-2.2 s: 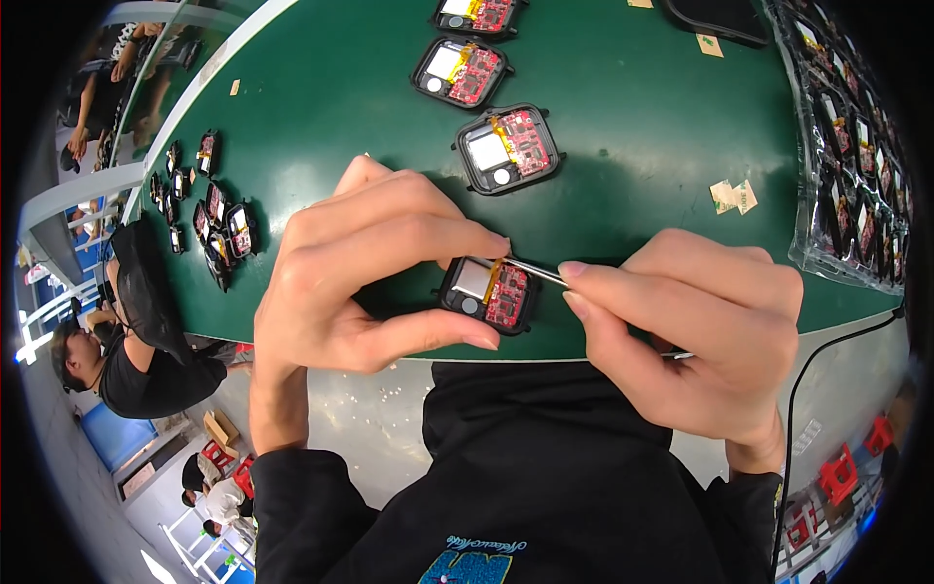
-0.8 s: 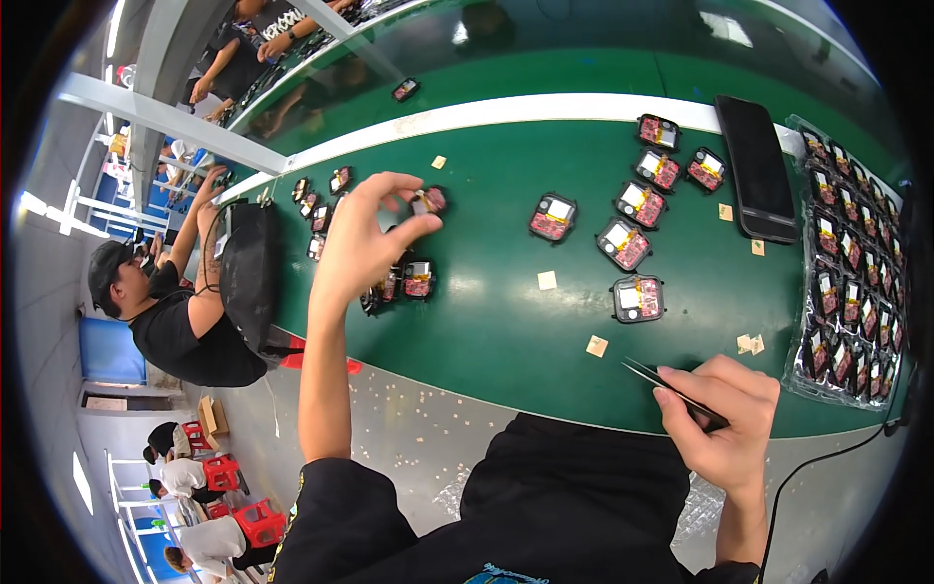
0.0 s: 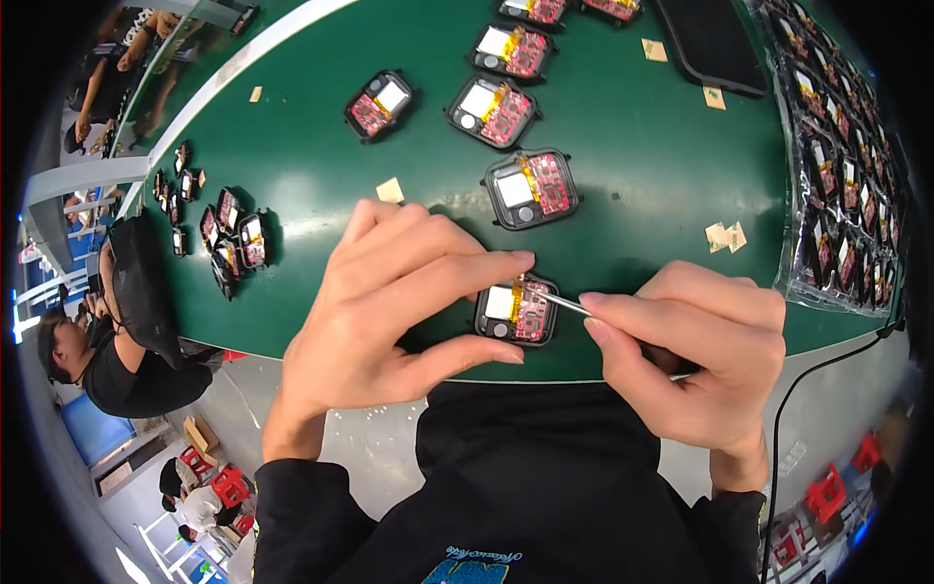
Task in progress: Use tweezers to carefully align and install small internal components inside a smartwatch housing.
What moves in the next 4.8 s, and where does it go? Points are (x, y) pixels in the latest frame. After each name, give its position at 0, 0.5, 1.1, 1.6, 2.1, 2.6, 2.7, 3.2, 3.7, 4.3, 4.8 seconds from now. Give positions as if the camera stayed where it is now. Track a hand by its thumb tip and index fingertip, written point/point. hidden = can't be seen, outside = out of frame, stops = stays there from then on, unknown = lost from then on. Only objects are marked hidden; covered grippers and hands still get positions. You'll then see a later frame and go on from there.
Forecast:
metal tweezers: (587, 311) (582, 304) (577, 305) (578, 312) (576, 313) (571, 315) (581, 310) (623, 321) (627, 306) (651, 305) (649, 294)
open smartwatch housing: (517, 308) (513, 312) (514, 313) (503, 325) (502, 328) (500, 320) (498, 317) (429, 221) (389, 177) stops
open smartwatch housing: (194, 37) (194, 37) (194, 37) (194, 37) (194, 37) (194, 37) (194, 37) (194, 37) outside (408, 264) (455, 306)
left hand: (508, 370)/(509, 265) (506, 377)/(493, 264) (503, 377)/(493, 266) (490, 395)/(489, 276) (493, 391)/(490, 282) (492, 377)/(487, 278) (492, 360)/(496, 270) (413, 266)/(433, 187) outside (428, 270)/(515, 219) (492, 362)/(451, 234)
right hand: (613, 323)/(603, 302) (610, 316)/(595, 290) (606, 311)/(593, 292) (611, 320)/(592, 300) (609, 320)/(589, 301) (602, 323)/(582, 305) (613, 319)/(597, 295) (616, 318)/(610, 297) (611, 304)/(608, 280) (636, 302)/(637, 276) (636, 296)/(638, 265)

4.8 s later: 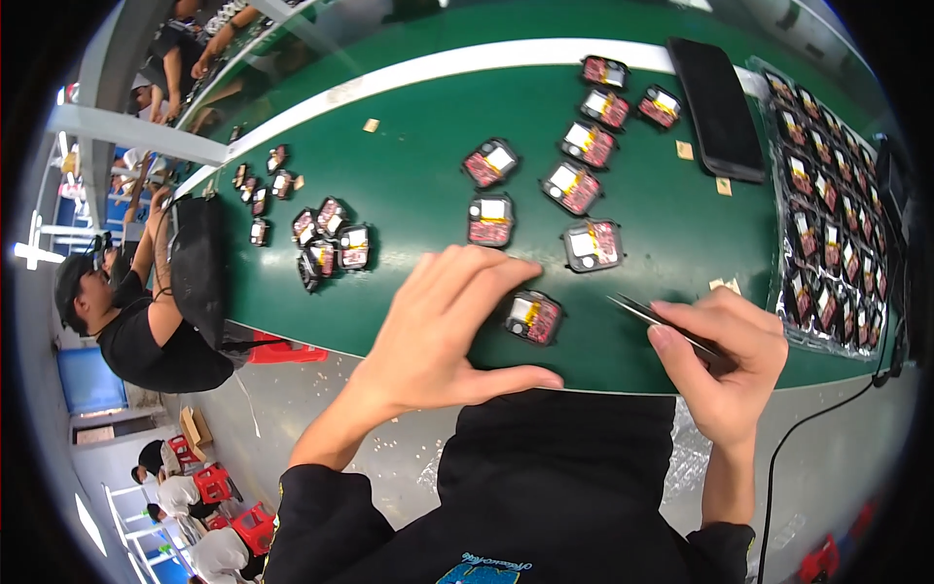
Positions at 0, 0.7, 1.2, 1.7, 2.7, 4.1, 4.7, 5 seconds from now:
metal tweezers: (668, 327) (661, 336) (626, 338) (622, 333) (616, 337) (670, 345) (688, 408) hidden
open smartwatch housing: (534, 317) (556, 317) (583, 324) (584, 327) (574, 333) (584, 316) (566, 288) (566, 288)
left hand: (540, 378)/(529, 270) (529, 357)/(532, 283) (557, 381)/(562, 297) (554, 383)/(558, 292) (539, 400)/(553, 304) (549, 342)/(578, 287) (308, 47)/(299, 43) (317, 55)/(305, 44)
right hand: (659, 329)/(662, 304) (655, 344)/(654, 313) (645, 344)/(633, 325) (640, 341)/(630, 322) (633, 345)/(625, 328) (656, 348)/(663, 323) (685, 394)/(677, 404) (705, 369)/(697, 374)

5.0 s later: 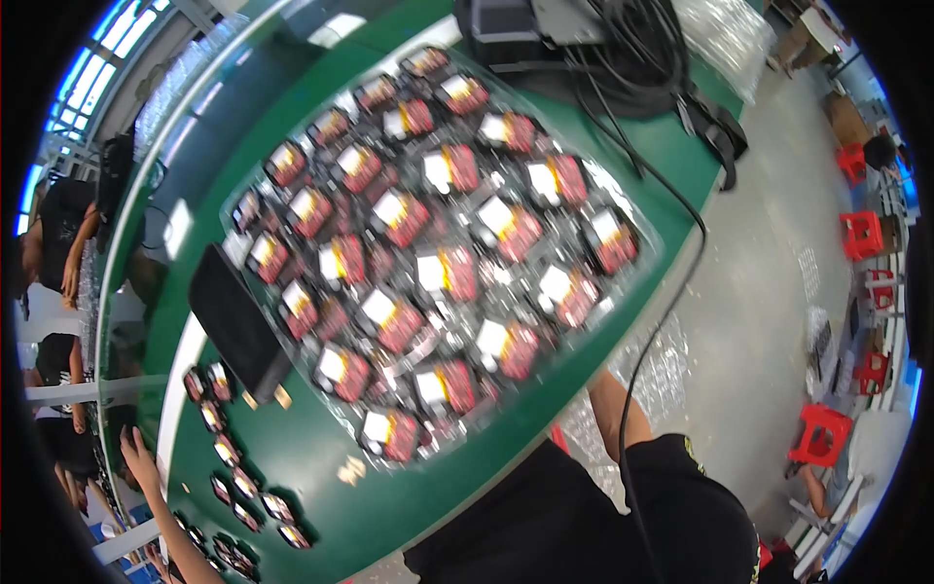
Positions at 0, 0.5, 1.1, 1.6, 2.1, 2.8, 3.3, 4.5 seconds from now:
metal tweezers: hidden hidden hidden (821, 401) (780, 405) (538, 391) hidden hidden
open smartwatch housing: (277, 507) (277, 507) (277, 507) (277, 507) (277, 507) (261, 496) stops
open smartwatch housing: (213, 418) (213, 418) (213, 418) (213, 418) (213, 418) (213, 418) (217, 386) hidden
open smartwatch housing: (220, 381) (220, 381) (220, 381) (220, 381) (220, 381) (220, 381) (232, 361) (206, 374)
clear plastic tray: hidden hidden hidden (816, 286) (384, 52) (378, 216) stops
clear plastic tray: hidden hidden hidden (624, 417) (624, 417) (624, 417) (624, 417) (425, 254)
left hand: (135, 419)/(123, 413) (137, 412)/(132, 408) (149, 419)/(147, 428) (149, 432)/(145, 428) (177, 482)/(162, 466) (321, 469)/(204, 393) (259, 375)/(212, 324) (195, 350)/(197, 360)
right hand: (584, 318)/(585, 325) (562, 297)/(560, 301) (645, 316)/(639, 316) (828, 391)/(822, 386) (781, 475)/(816, 532) (478, 392)/(485, 362) (744, 301)/(732, 328) (478, 414)/(456, 401)

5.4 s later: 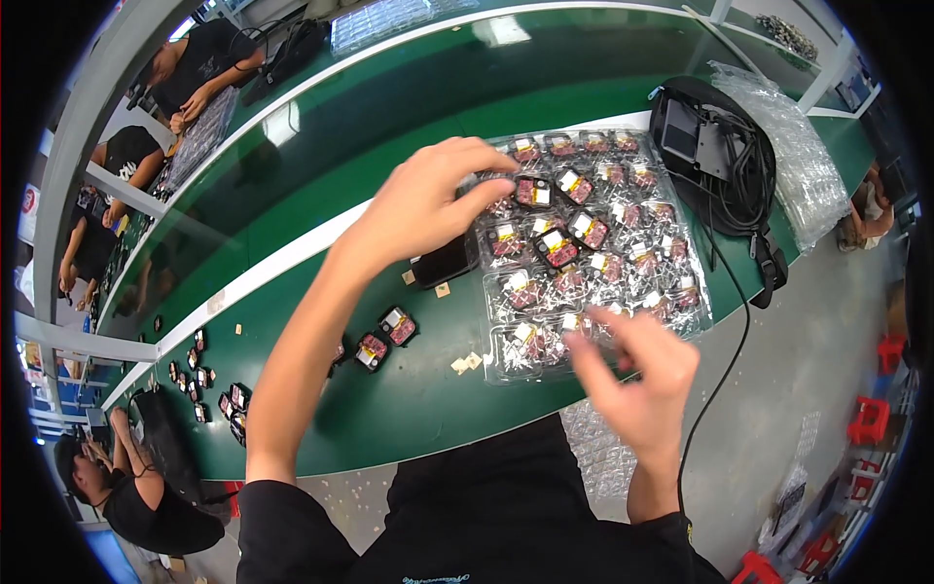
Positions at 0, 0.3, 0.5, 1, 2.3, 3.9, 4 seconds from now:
metal tweezers: hidden (585, 247) (528, 272) (395, 330) hidden hidden hidden
open smartwatch housing: (398, 326) (398, 326) (398, 326) (405, 314) (610, 274) hidden hidden
open smartwatch housing: (371, 350) (371, 350) (371, 350) (363, 347) (562, 282) hidden hidden
left hand: (503, 190)/(505, 168) (367, 320)/(354, 274) (377, 390)/(333, 297) (385, 356)/(358, 328) (579, 209)/(556, 202) (236, 276)/(235, 266) (230, 282)/(227, 270)
right hand: (571, 342)/(593, 311) (557, 257)/(582, 239) (542, 259)/(573, 242) (405, 342)/(422, 322) (613, 289)/(639, 277) (647, 192)/(656, 152) (654, 196)/(660, 157)

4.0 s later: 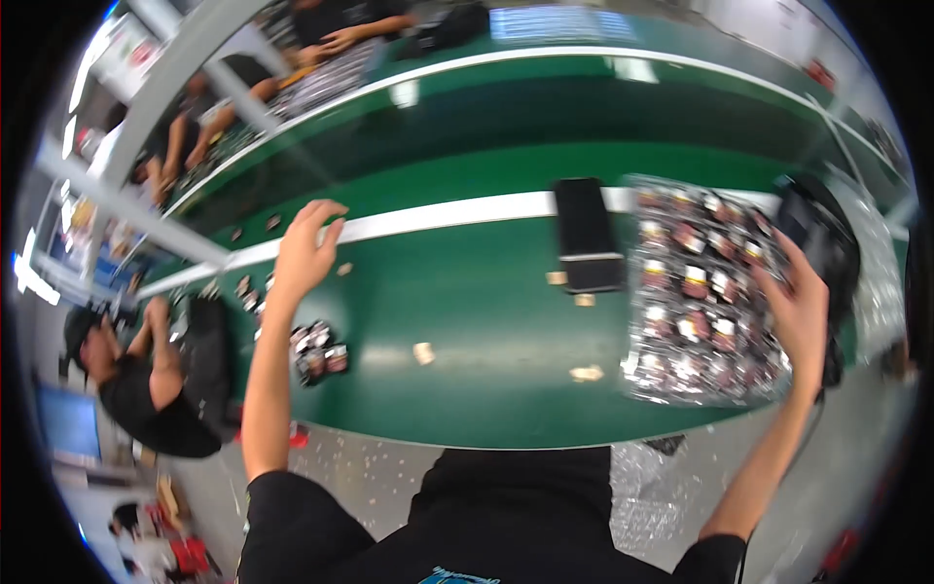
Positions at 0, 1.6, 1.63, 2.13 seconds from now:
metal tweezers: hidden (530, 368) (529, 371) (507, 369)
open smartwatch housing: hidden (469, 348) (471, 354) (474, 371)
left hand: (336, 223)/(335, 211) (456, 374)/(464, 324) (458, 380)/(466, 329) (460, 400)/(472, 347)
right hand: (761, 271)/(773, 238) (523, 371)/(518, 351) (522, 372)/(516, 353) (518, 378)/(510, 362)

